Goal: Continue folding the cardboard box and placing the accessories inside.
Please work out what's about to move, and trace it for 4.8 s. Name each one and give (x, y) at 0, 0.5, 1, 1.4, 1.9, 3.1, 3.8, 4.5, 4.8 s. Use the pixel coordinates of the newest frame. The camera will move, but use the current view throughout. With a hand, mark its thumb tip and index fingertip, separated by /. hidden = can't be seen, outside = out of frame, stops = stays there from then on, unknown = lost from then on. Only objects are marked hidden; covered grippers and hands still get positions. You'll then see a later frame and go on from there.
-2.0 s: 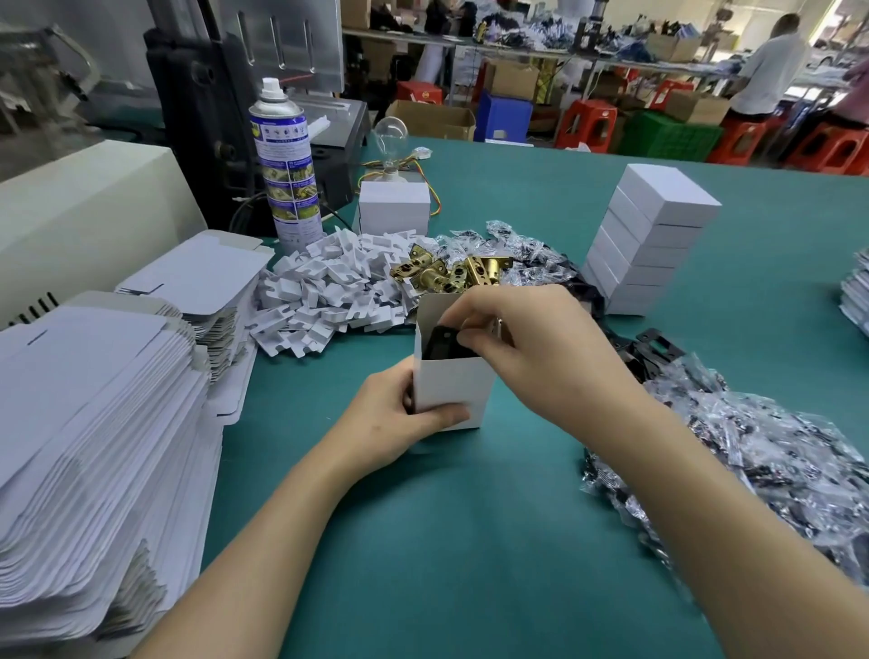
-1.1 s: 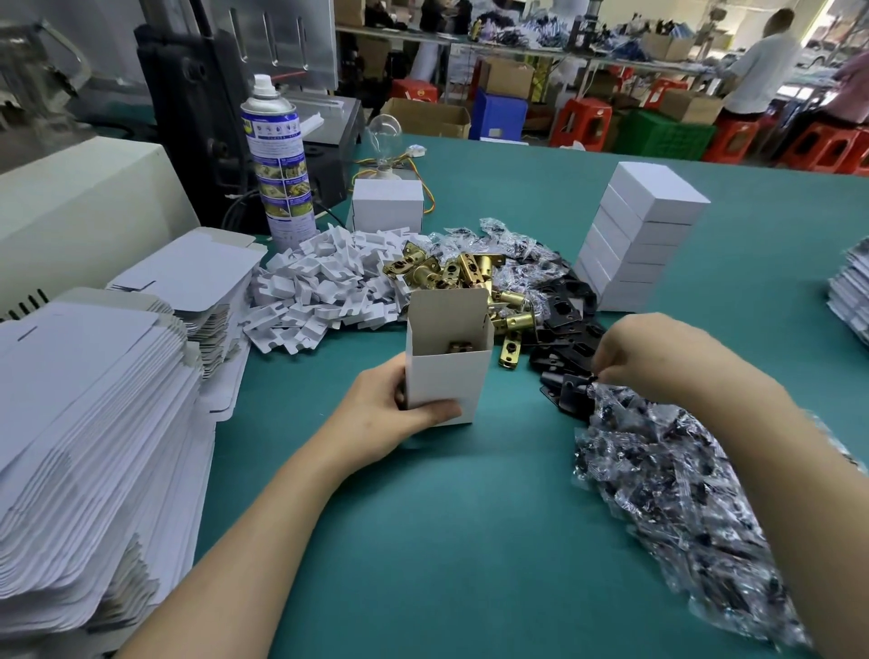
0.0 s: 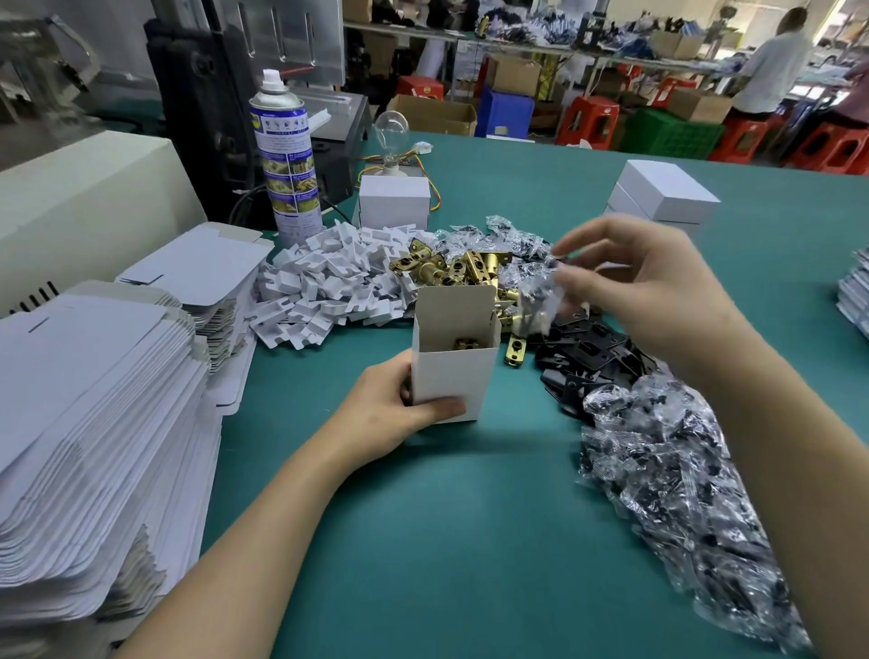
left hand: (459, 402)/(455, 359) (456, 374)/(427, 316) (426, 342)/(423, 301) (424, 340)/(432, 337) (426, 337)/(414, 303) (438, 338)/(441, 320) (442, 348)/(447, 330) (439, 354)/(449, 334) (429, 342)/(426, 304)
right hand: (553, 273)/(554, 254) (450, 318)/(437, 304) (483, 317)/(483, 299) (493, 322)/(474, 343) (509, 320)/(475, 336) (472, 336)/(463, 321) (479, 347)/(458, 328) (473, 348)/(460, 333) (438, 386)/(488, 292)

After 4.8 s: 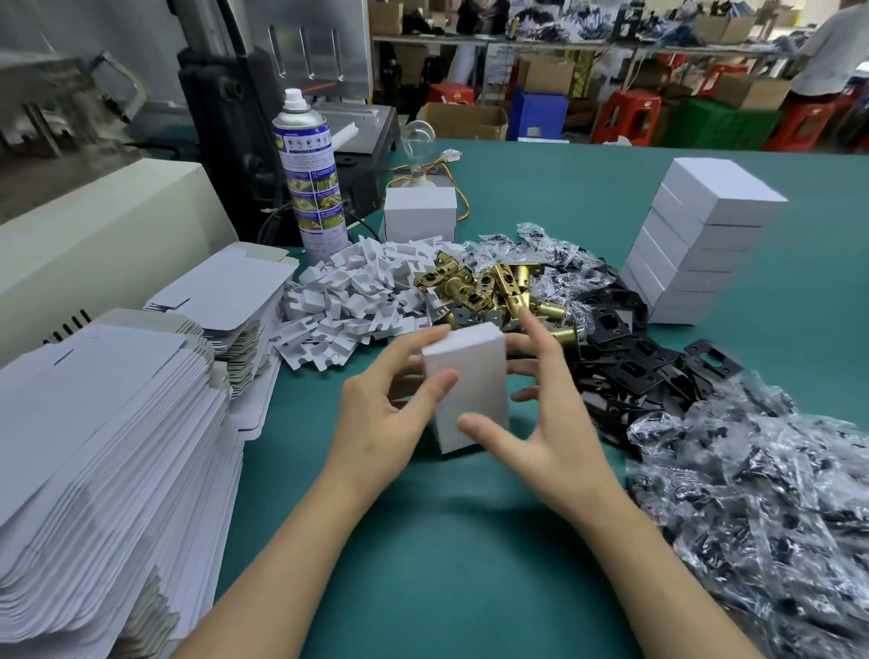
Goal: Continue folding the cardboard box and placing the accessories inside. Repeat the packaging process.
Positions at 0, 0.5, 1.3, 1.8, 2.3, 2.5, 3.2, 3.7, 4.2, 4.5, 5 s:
white cardboard box: (468, 387) (440, 309) (412, 191) (418, 190) stops
white cardboard box: (225, 285) (225, 285) (225, 285) (225, 285) (225, 285) (216, 286) (223, 285) (454, 355) (441, 412) (444, 432) (449, 410)
left hand: (452, 369)/(448, 327) (361, 329)/(376, 311) (379, 349)/(378, 327) (386, 350)/(380, 326) (396, 358)/(394, 341) (391, 358)/(391, 340) (388, 363)/(398, 336) (413, 337)/(449, 352) (439, 370)/(494, 399) (466, 369)/(481, 394) (446, 372)/(463, 367)
right hand: (462, 417)/(516, 312) (427, 350)/(487, 250) (430, 204)/(411, 168) (437, 200)/(416, 176) (285, 291)/(255, 270) (269, 291)/(222, 292) (277, 260)/(269, 258) (504, 299)/(496, 291) (491, 346)/(514, 315) (477, 357)/(476, 357) (480, 354)/(513, 347)

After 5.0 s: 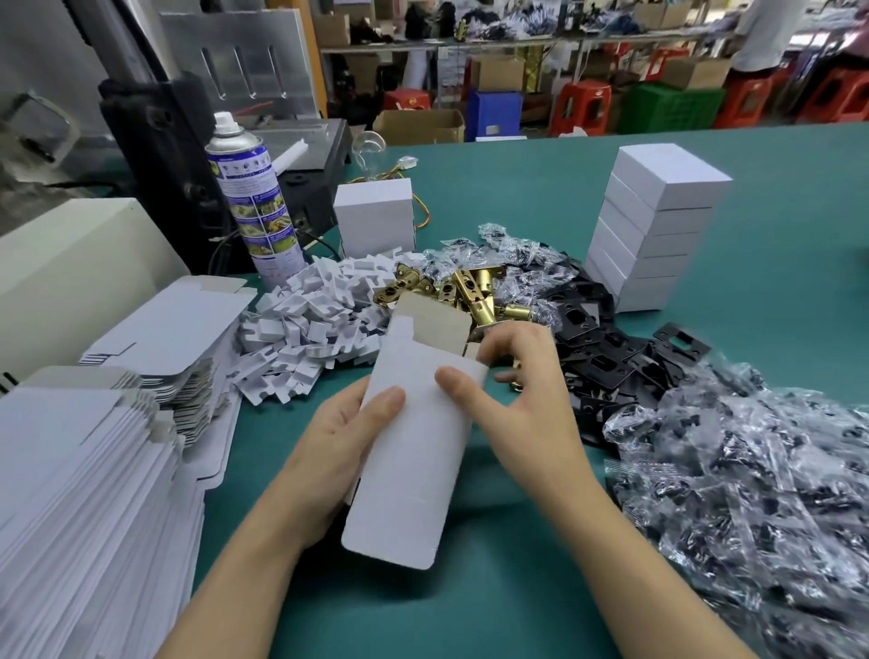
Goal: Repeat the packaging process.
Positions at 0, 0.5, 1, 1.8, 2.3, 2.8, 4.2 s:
white cardboard box: (417, 432) (422, 409) (417, 411) (419, 465) (423, 481) (410, 475) (414, 482)
left hand: (407, 394)/(426, 385) (402, 386)/(416, 378) (385, 378)/(362, 317) (395, 382)/(408, 386) (415, 392)/(430, 392) (406, 389)/(422, 372) (418, 399)/(416, 376)
right hand: (439, 371)/(474, 359) (453, 366)/(445, 380) (447, 358)/(446, 314) (459, 365)/(449, 390) (458, 404)/(434, 360) (468, 350)/(422, 349) (440, 381)/(431, 387)

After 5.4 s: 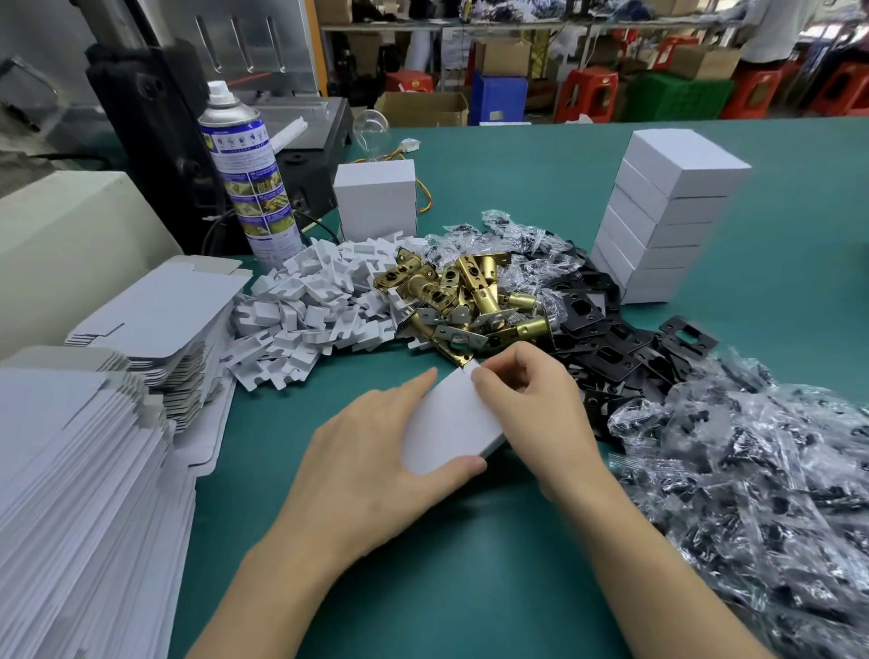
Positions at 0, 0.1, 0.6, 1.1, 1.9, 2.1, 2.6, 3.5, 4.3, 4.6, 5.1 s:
white cardboard box: (448, 428) (450, 427) (441, 416) (446, 422) (410, 411) (414, 432) (418, 481) (434, 384) (439, 415) stops
brass door latch: (477, 284) (477, 284) (477, 284) (477, 284) (477, 284) (477, 284) (477, 284) (477, 284) (483, 289) (485, 290) (495, 246)
left hand: (481, 462)/(440, 357) (489, 468)/(443, 359) (460, 458)/(443, 356) (471, 462)/(441, 339) (449, 427)/(402, 334) (465, 433)/(416, 342) (402, 384)/(425, 384) (354, 342)/(403, 339) (435, 422)/(432, 376) (439, 425)/(433, 379) (437, 416)/(425, 379)
right hand: (476, 369)/(478, 378) (474, 364)/(478, 374) (471, 358)/(482, 371) (465, 361)/(466, 371) (422, 393)/(417, 349) (446, 389)/(426, 362) (439, 383)/(431, 397) (435, 392)/(442, 367) (455, 241)/(472, 252) (460, 262)/(467, 262) (515, 179)/(515, 172)

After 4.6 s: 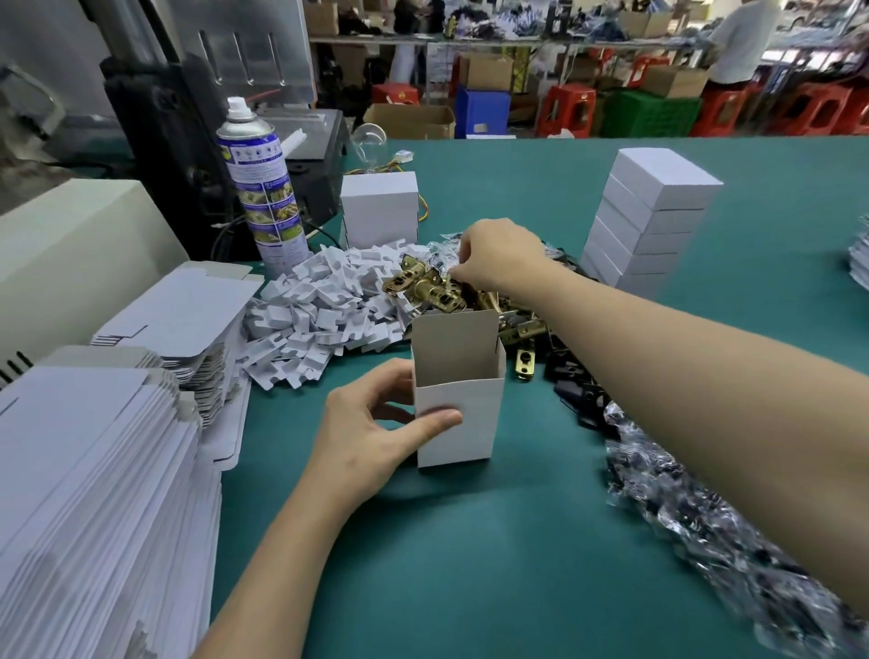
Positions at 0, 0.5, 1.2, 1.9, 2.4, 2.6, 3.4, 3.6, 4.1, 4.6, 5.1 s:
white cardboard box: (459, 408) (457, 402) (456, 400) (455, 402) (464, 402) (466, 403) (476, 414) (475, 411) (459, 396) (458, 396) (453, 401)
brass door latch: (486, 294) (504, 252) (478, 329) hidden hidden hidden hidden hidden hidden hidden hidden
small white plastic insert: hidden hidden hidden hidden hidden hidden hidden (366, 323) (478, 212) (459, 337) hidden
left hand: (458, 413)/(450, 373) (456, 405)/(441, 373) (457, 402)/(442, 365) (458, 406)/(446, 371) (467, 437)/(464, 389) (465, 437)/(464, 392) (465, 443)/(456, 413) (462, 440)/(460, 408) (463, 420)/(448, 379) (464, 420)/(444, 380) (465, 420)/(442, 386)
right hand: (464, 268)/(469, 267) (523, 192)/(522, 186) (480, 277)/(488, 277) (467, 354)/(480, 312) (560, 290)/(565, 299) (538, 305)/(538, 315) (365, 343)/(350, 329) (362, 321)/(362, 319) (503, 211)/(493, 211) (483, 315)/(467, 321) (431, 343)/(449, 355)

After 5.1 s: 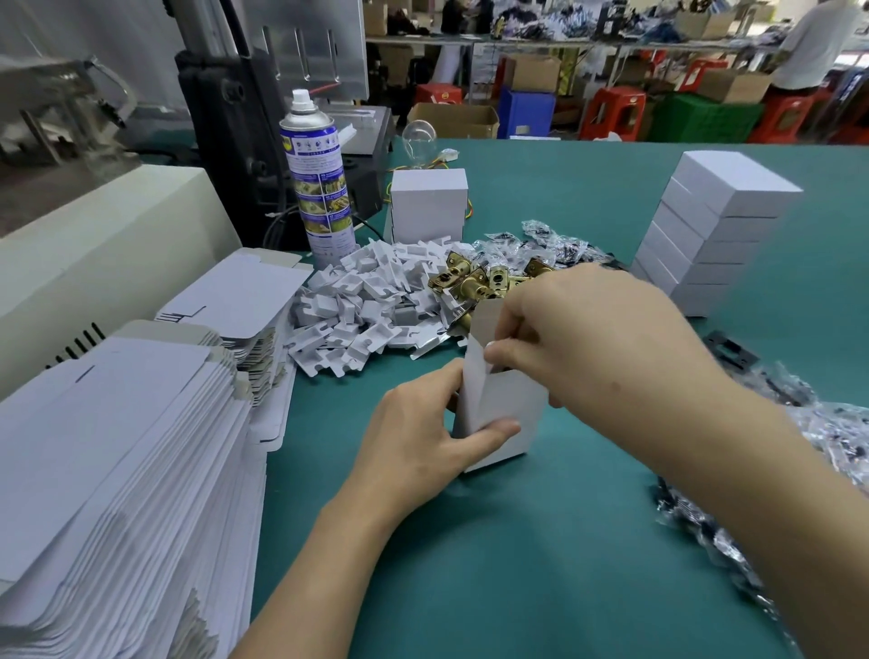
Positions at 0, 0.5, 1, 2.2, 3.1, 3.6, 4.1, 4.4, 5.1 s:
black metal plate: hidden hidden (626, 308) (529, 309) (498, 373) hidden hidden hidden hidden
left hand: (512, 421)/(488, 385) (498, 420)/(482, 377) (503, 426)/(494, 375) (501, 433)/(494, 383) (507, 433)/(497, 385) (500, 431)/(490, 388) (511, 438)/(512, 389) stops
right hand: (486, 340)/(503, 354) (597, 253)/(594, 267) (623, 308)/(622, 298) (544, 309)/(526, 309) (504, 378)/(485, 373) (485, 360)/(476, 370) (605, 385)/(614, 380) (662, 422)/(652, 397) (664, 428)/(648, 449)

